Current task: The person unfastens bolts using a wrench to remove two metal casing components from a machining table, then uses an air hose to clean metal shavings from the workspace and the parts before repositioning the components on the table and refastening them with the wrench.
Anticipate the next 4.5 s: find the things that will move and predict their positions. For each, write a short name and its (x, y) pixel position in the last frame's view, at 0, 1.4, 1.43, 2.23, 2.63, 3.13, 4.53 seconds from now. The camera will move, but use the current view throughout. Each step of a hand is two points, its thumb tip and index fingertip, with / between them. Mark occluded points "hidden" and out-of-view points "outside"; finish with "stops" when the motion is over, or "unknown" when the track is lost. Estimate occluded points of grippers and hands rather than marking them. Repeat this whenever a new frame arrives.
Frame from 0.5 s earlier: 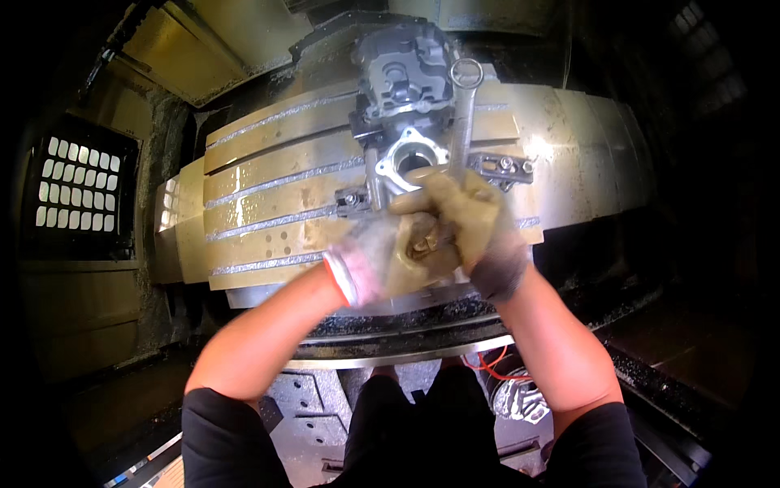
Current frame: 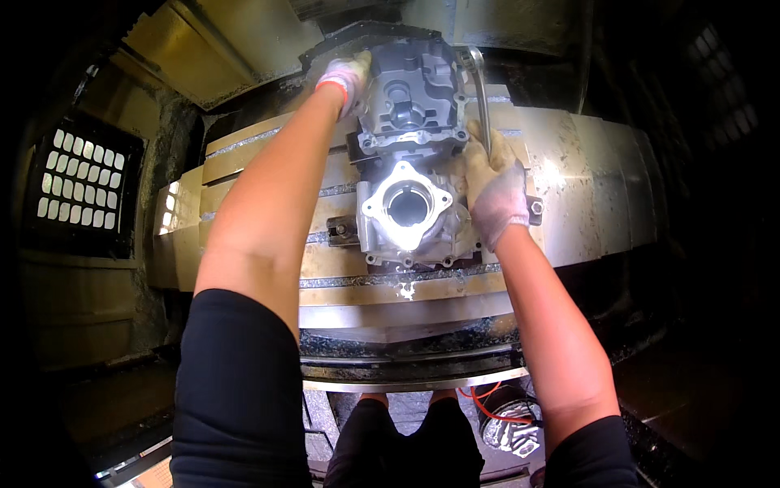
steel combination wrench: (483, 112) (465, 103) (472, 109) (488, 134) (481, 140) (514, 128) (540, 266)
left hand: (366, 55)/(355, 70) (360, 55)/(339, 74) (360, 54)/(340, 74) (363, 53)/(340, 68) (358, 52)/(338, 68) (365, 52)/(342, 69) (370, 52)/(352, 65)
right hand: (469, 146)/(466, 134) (477, 115)/(486, 106) (477, 122)/(493, 112) (498, 131)/(519, 145) (491, 140)/(513, 147) (526, 123)/(551, 134) (552, 288)/(539, 320)

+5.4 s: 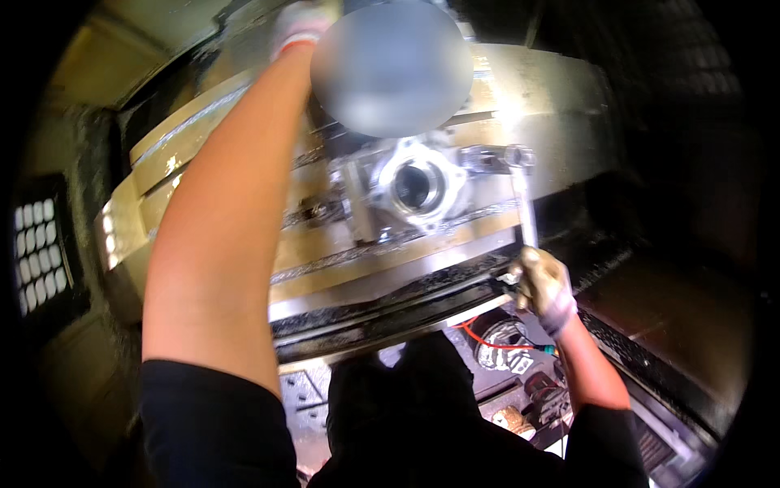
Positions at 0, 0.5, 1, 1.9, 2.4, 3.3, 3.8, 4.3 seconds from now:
steel combination wrench: (526, 217) (376, 243) (309, 257) (335, 159) (278, 73) (312, 159) (264, 107) hidden
left hand: outside/(327, 11) outside/(333, 4) outside/(346, 6) outside/(334, 11) outside/(344, 10) outside/(335, 15) outside/(341, 15) outside/(331, 15)
right hand: (530, 256)/(519, 282) (392, 272)/(398, 288) (262, 281)/(261, 298) (335, 177)/(318, 210) (278, 130)/(256, 145) (290, 184)/(271, 205) (248, 107)/(233, 121) (223, 207)/(218, 220)

